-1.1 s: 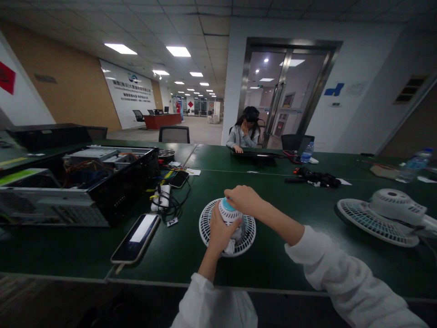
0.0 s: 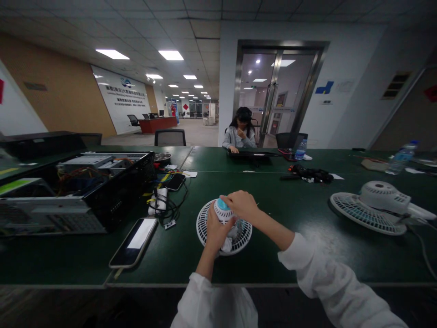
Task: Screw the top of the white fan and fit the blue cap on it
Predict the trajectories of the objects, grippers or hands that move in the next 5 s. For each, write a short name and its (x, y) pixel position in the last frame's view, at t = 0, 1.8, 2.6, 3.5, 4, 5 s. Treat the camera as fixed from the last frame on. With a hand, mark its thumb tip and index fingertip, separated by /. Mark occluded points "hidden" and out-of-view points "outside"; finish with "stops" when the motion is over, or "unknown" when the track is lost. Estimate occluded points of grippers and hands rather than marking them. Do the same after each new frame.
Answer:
white desk fan: (224, 228) hidden (344, 205) (345, 210) (349, 214) (343, 214)
round blue cap: (223, 203) hidden (310, 205) (313, 205) (318, 212) (311, 211)
left hand: (232, 217)/(216, 201) (203, 227)/(190, 210) (194, 238)/(182, 224) (202, 241)/(193, 226) (211, 242)/(203, 228) (301, 226)/(294, 215)

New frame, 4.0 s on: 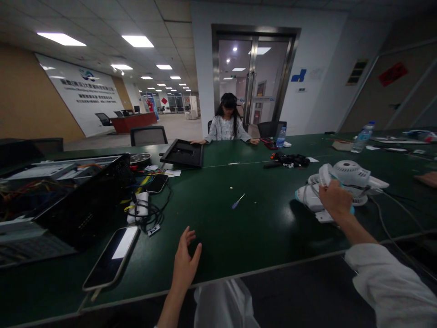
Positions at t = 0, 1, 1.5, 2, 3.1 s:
white desk fan: (322, 194) (318, 195) (333, 199) (330, 197) hidden
round blue cap: (297, 195) (291, 195) (294, 194) (289, 194) (275, 200)
left hand: (197, 242)/(189, 228) (283, 211)/(276, 202) (301, 191)/(298, 190) (295, 191)/(291, 190) (273, 201)/(255, 181)
right hand: (322, 184)/(331, 186) (323, 185)/(334, 188) (335, 184)/(341, 186) (336, 184)/(343, 186) unknown

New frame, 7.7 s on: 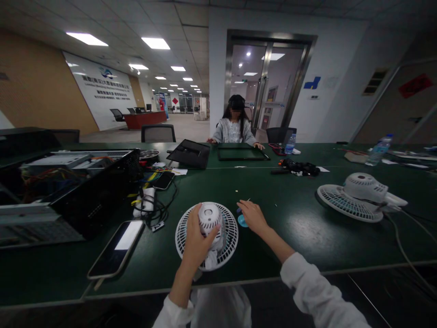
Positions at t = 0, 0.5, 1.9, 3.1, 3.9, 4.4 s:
small blue-handled screwdriver: (240, 209) (248, 179) (213, 201) (212, 203) (207, 201) (212, 189)
right hand: (243, 212)/(236, 205) (245, 183)/(242, 177) (217, 191)/(216, 178) (219, 195)/(211, 184) (208, 193)/(204, 188) (211, 182)/(213, 183)

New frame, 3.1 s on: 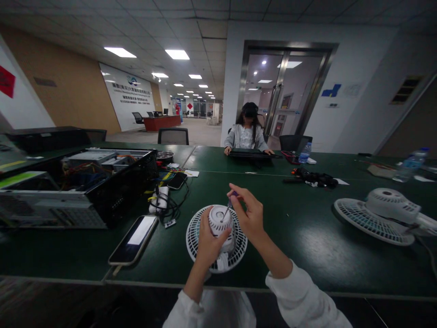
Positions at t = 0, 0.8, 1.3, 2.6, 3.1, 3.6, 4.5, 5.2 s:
white desk fan: (218, 236) (218, 236) (221, 228) stops
small blue-handled screwdriver: (229, 204) (225, 202) (228, 192) stops
right hand: (234, 197)/(227, 187) (224, 195)/(220, 190) (226, 185)/(227, 186) (228, 187)/(219, 180) (228, 190)/(220, 183) (231, 187)/(222, 181) stops

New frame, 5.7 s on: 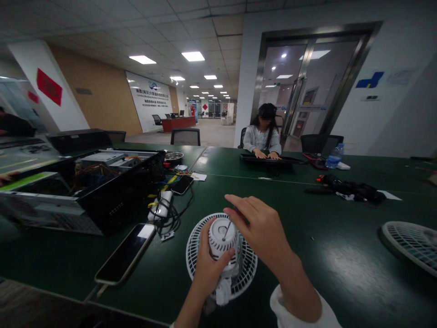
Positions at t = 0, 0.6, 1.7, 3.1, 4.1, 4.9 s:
right hand: (228, 209)/(224, 198) (227, 211)/(218, 195) (225, 212)/(217, 201) (224, 215)/(218, 203) (222, 215)/(213, 199) (219, 214)/(215, 206)

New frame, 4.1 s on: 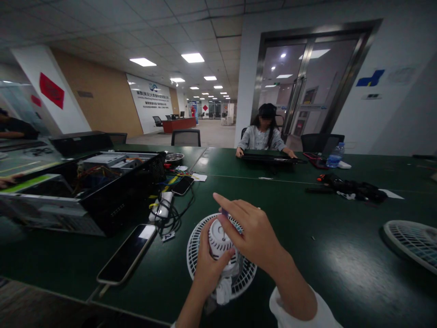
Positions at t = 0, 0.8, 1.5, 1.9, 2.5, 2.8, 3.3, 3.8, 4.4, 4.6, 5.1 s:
right hand: (222, 215)/(212, 199) (218, 214)/(214, 206) (225, 211)/(214, 199) (224, 210)/(215, 197) (217, 213)/(213, 201) (224, 214)/(211, 199) (227, 211)/(215, 196) (229, 209)/(217, 194) (228, 213)/(215, 197) (224, 215)/(209, 201) (216, 218)/(208, 210)

